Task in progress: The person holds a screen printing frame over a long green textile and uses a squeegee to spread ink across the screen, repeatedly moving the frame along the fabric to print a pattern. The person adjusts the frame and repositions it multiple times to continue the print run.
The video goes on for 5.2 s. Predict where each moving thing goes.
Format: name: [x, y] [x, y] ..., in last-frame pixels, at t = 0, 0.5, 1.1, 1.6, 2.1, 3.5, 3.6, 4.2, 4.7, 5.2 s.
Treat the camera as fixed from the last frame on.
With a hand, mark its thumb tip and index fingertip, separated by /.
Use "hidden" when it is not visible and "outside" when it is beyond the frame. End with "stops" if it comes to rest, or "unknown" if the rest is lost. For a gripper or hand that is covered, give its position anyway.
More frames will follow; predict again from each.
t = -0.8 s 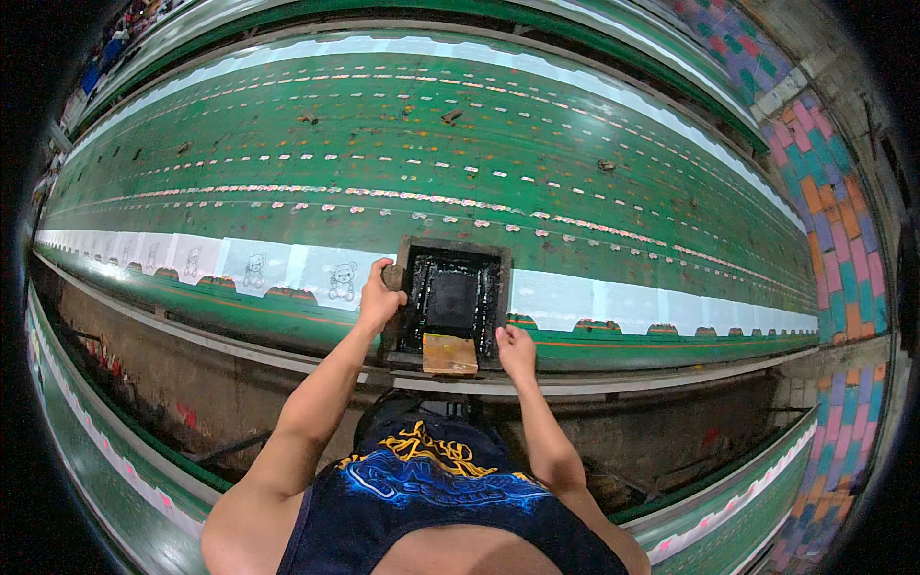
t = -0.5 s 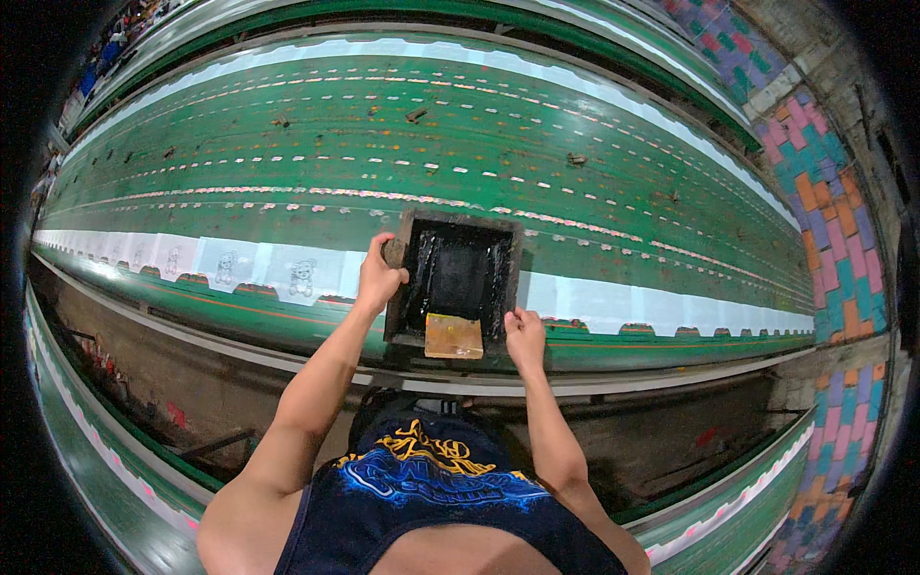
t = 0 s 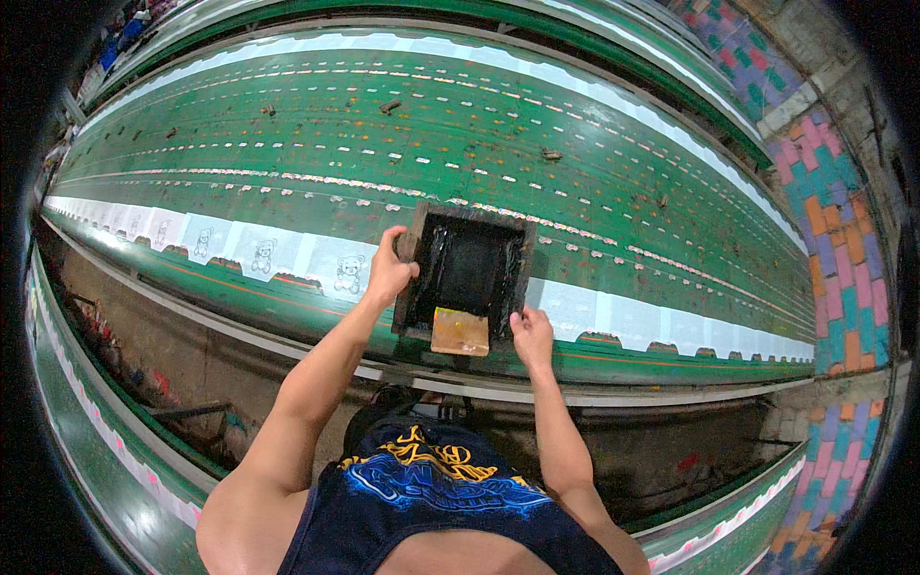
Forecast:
black-inked screen printing frame: [466, 277] [459, 305] [462, 301] [462, 305] [460, 304] [555, 319] stops
wooden squeegee: [460, 332] [454, 356] [454, 347] [467, 275] [456, 353] [553, 367] [551, 370] [554, 371] [553, 360] [559, 323]
left hand: [416, 269]/[405, 232] [413, 296]/[403, 261] [415, 295]/[408, 262] [417, 296]/[408, 261] [416, 297]/[409, 263] [511, 314]/[503, 279] [511, 314]/[503, 280] [508, 313]/[498, 280] [511, 315]/[501, 282] [515, 317]/[502, 285]
right hand: [511, 315]/[520, 312] [501, 339]/[511, 334] [465, 366]/[460, 345] [476, 287]/[474, 280] [465, 369]/[463, 348] [590, 350]/[594, 342] [589, 353]/[593, 345] [577, 362]/[589, 345] [565, 367]/[562, 355] [570, 333]/[565, 320]

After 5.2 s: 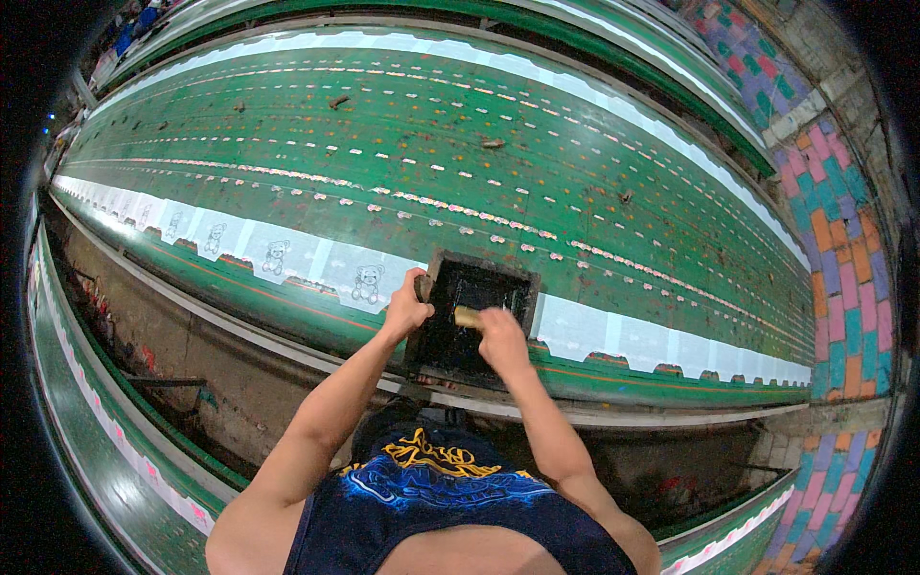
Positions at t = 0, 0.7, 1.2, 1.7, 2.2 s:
black-inked screen printing frame: [474, 318] [484, 318] [586, 289] [565, 337] [560, 338]
wooden squeegee: [477, 319] [473, 368] [578, 344] [556, 386] [558, 386]
left hand: [430, 309]/[421, 275] [436, 306]/[429, 269] [540, 281]/[531, 240] [525, 329]/[518, 293] [521, 328]/[514, 294]
right hand: [488, 331]/[483, 317] [531, 350]/[535, 349] [626, 326]/[627, 321] [597, 369]/[601, 361] [580, 384]/[593, 364]

